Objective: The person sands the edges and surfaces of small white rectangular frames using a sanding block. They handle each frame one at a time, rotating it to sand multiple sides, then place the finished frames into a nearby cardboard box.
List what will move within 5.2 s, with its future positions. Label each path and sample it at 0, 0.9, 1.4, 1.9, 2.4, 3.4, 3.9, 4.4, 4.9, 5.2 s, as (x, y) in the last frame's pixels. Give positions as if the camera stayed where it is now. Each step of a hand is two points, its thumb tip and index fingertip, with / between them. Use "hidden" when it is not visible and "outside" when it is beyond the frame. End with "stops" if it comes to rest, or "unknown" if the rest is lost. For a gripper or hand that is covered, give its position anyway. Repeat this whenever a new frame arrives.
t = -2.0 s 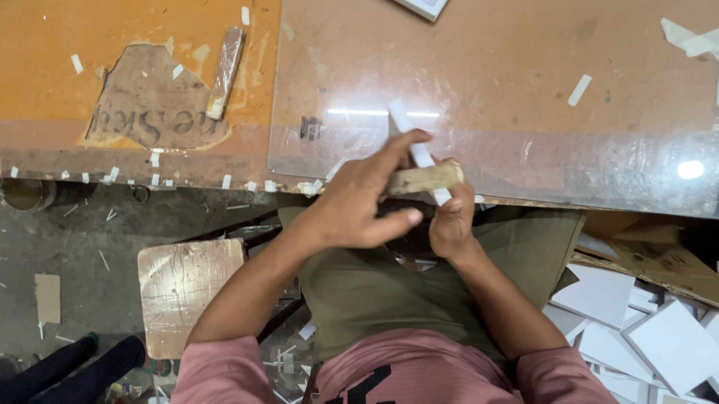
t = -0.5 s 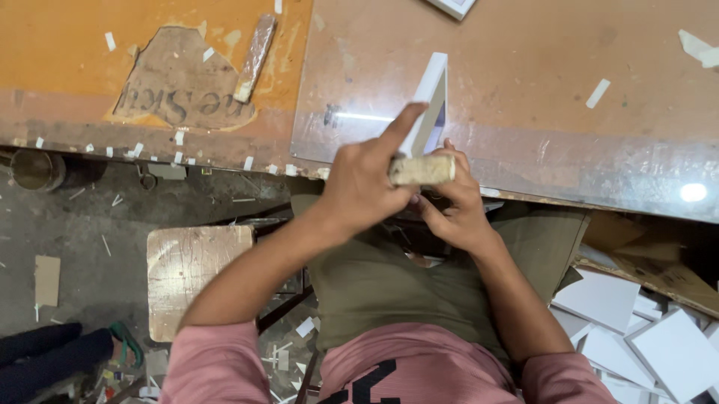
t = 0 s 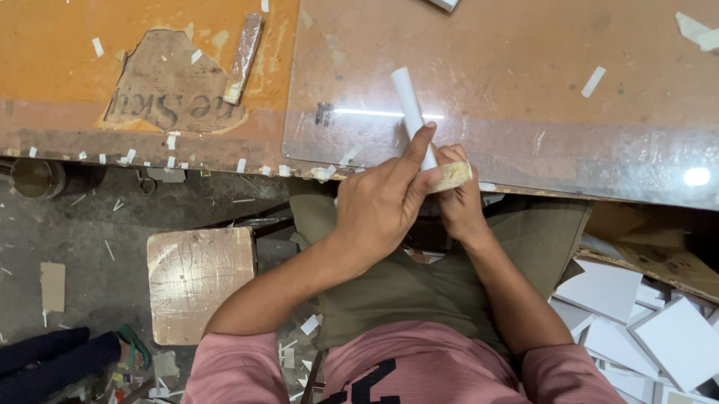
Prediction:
flat tan sanding block: (440, 180) (387, 61) (396, 113) (442, 174) (447, 159) (418, 75) (403, 114) (413, 89) (365, 156) (332, 114)
small white square frame: (413, 121) (420, 135) (416, 154) (454, 126) (429, 130) (443, 109) (445, 107) (440, 126) (422, 120) (417, 115)
left hand: (439, 186)/(427, 127) (380, 74)/(367, 49) (408, 126)/(386, 81) (433, 161)/(434, 176) (443, 152)/(443, 119) (413, 80)/(412, 68) (417, 118)/(427, 108) (439, 92)/(441, 90) (376, 176)/(390, 167) (360, 128)/(355, 108)
right hand: (431, 183)/(422, 155) (457, 186)/(439, 182) (443, 188)/(423, 166) (477, 165)/(435, 142) (411, 197)/(416, 150) (453, 152)/(531, 106) (420, 162)/(510, 100) (421, 178)/(501, 97) (419, 188)/(452, 112) (419, 181)/(454, 115)

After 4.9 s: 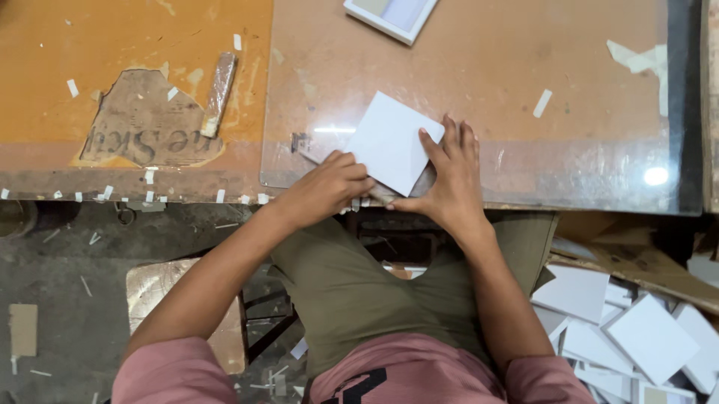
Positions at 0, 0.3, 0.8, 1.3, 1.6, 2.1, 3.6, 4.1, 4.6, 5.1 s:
flat tan sanding block: (343, 177) (309, 138) (310, 139) (301, 141) (300, 144) (295, 143) (348, 114) (306, 23) (383, 124) (382, 130)
small white square frame: (394, 143) (390, 139) (395, 128) (402, 133) (401, 135) (469, 107) hidden hidden hidden hidden
small white square frame: (392, 12) (392, 12) (392, 12) (392, 12) (392, 12) (392, 12) (388, 80) (378, 124) (389, 133) (377, 109)
left hand: (355, 196)/(367, 187) (337, 151)/(332, 133) (339, 151)/(336, 125) (331, 150)/(327, 132) (331, 149)/(328, 132) (323, 146)/(321, 133) (345, 132)/(344, 85) (308, 38)/(318, 18) (367, 137)/(388, 94) (401, 137)/(391, 106)
right hand: (396, 206)/(423, 134) (396, 199)/(425, 136) (395, 193)/(431, 134) (390, 192)/(428, 131) (393, 193)/(433, 131) (541, 131)/(455, 140) (413, 106)/(401, 92) (409, 152)/(390, 126) (411, 166)/(392, 140) (398, 169)/(406, 124)

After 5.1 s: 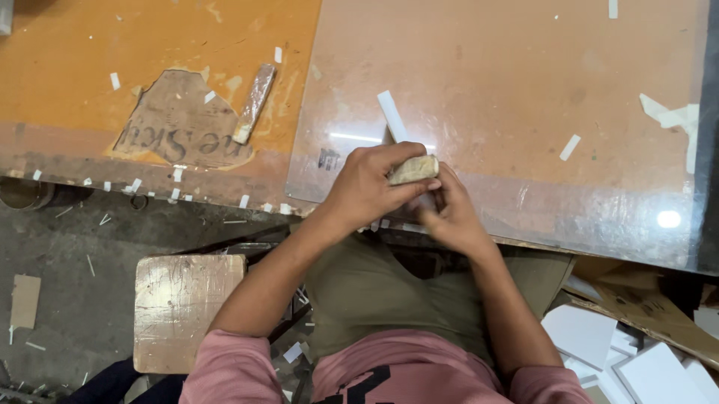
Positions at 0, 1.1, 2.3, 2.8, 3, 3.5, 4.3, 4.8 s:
flat tan sanding block: (409, 172) (444, 181) (393, 77) (441, 177) (399, 99) (439, 231) (419, 243) (426, 200)
small white square frame: (402, 140) (413, 137) (432, 176) (433, 174) (434, 185) (424, 185) (429, 185) (437, 194)
left hand: (426, 182)/(420, 150) (439, 173)/(446, 145) (389, 89)/(401, 60) (422, 181)/(443, 155) (413, 116)/(413, 78) (451, 254)/(455, 194) (460, 242)/(454, 229) (447, 217)/(439, 160)
right hand: (417, 203)/(430, 161) (425, 178)/(431, 145) (431, 191)/(435, 164) (433, 197)/(436, 168) (429, 188)/(439, 167) (423, 233)/(427, 185) (423, 209)/(425, 176) (427, 260)/(432, 187)

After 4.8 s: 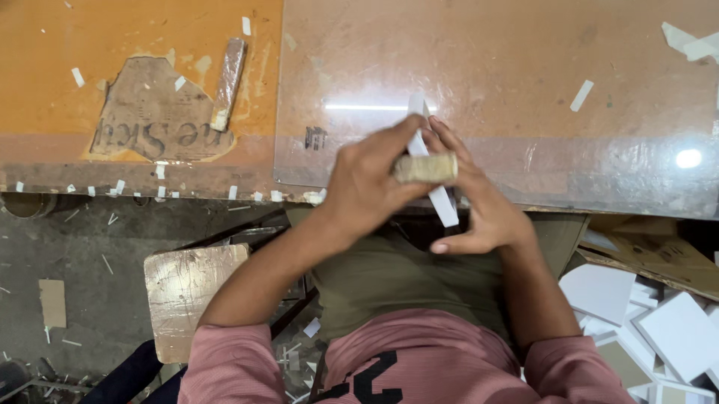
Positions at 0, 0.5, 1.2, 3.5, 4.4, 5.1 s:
flat tan sanding block: (418, 169) (417, 123) (428, 90) (339, 147) (384, 77) (446, 167)
small white square frame: (431, 160) (426, 168) (459, 142) hidden hidden hidden
small white square frame: hidden hidden hidden hidden (443, 148) (422, 117)
left hand: (443, 185)/(428, 123) (419, 124)/(425, 88) (455, 101)/(469, 89) (359, 164)/(362, 145) (391, 109)/(388, 66) (447, 168)/(439, 137)
right hand: (426, 233)/(424, 154) (433, 194)/(425, 175) (452, 193)/(508, 98) outside (458, 198)/(449, 171) (431, 176)/(437, 138)

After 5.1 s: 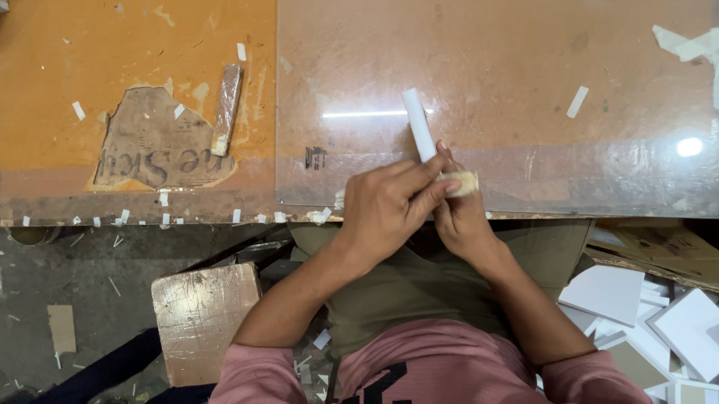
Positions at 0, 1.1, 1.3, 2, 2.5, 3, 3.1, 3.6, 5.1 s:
flat tan sanding block: (449, 185) (463, 207) (453, 166) (398, 82) (428, 177) (435, 209) (412, 145) (403, 116) (398, 105)
small white square frame: (422, 132) (449, 153) (452, 169) (427, 165) (439, 175) (425, 179) (412, 184) (422, 128) (414, 131)
left hand: (450, 186)/(441, 154) (453, 226)/(454, 193) (425, 175)/(441, 150) (398, 100)/(395, 76) (423, 185)/(418, 160) (426, 211)/(420, 187) (410, 159)/(402, 129) (398, 121)/(393, 108) (391, 109)/(398, 103)
right hand: (435, 191)/(438, 151) (476, 243)/(460, 142) (462, 235)/(442, 164) (418, 237)/(423, 175) (407, 240)/(426, 187) (403, 244)/(419, 184) (398, 249)/(410, 187) (481, 160)/(558, 121) (396, 187)/(443, 130)

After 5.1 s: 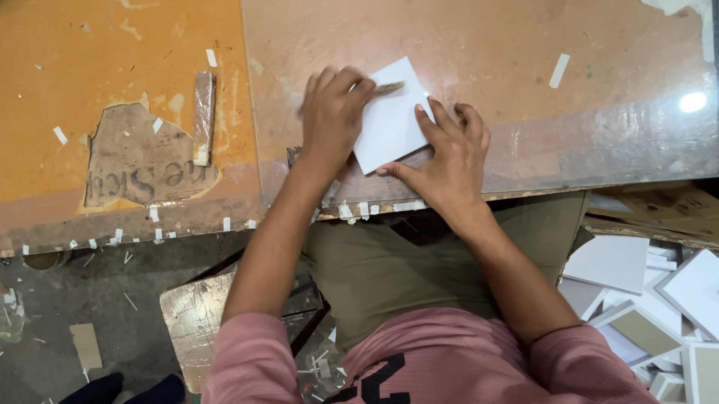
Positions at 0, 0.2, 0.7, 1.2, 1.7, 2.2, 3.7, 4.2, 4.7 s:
flat tan sanding block: (373, 91) (363, 123) (378, 129) (346, 163) (282, 159) (374, 145) (354, 136) (357, 136) (368, 131)
small white square frame: (390, 116) (385, 110) (371, 107) (372, 114) (343, 92) outside hidden hidden hidden
stack of two white frames: hidden hidden hidden hidden hidden hidden hidden outside (407, 29)
left hand: (366, 95)/(372, 89) (359, 135)/(359, 119) (398, 144)/(408, 123) (353, 189)/(364, 170) (294, 162)/(302, 147) (392, 154)/(402, 140) (373, 135)/(373, 112) (375, 138)/(375, 111) (376, 129)/(375, 111)
right hand: (379, 174)/(422, 112) (383, 170)/(424, 110) (412, 155)/(439, 102) (428, 143)/(408, 123) (343, 159)/(387, 83) (651, 348)/outside unknown

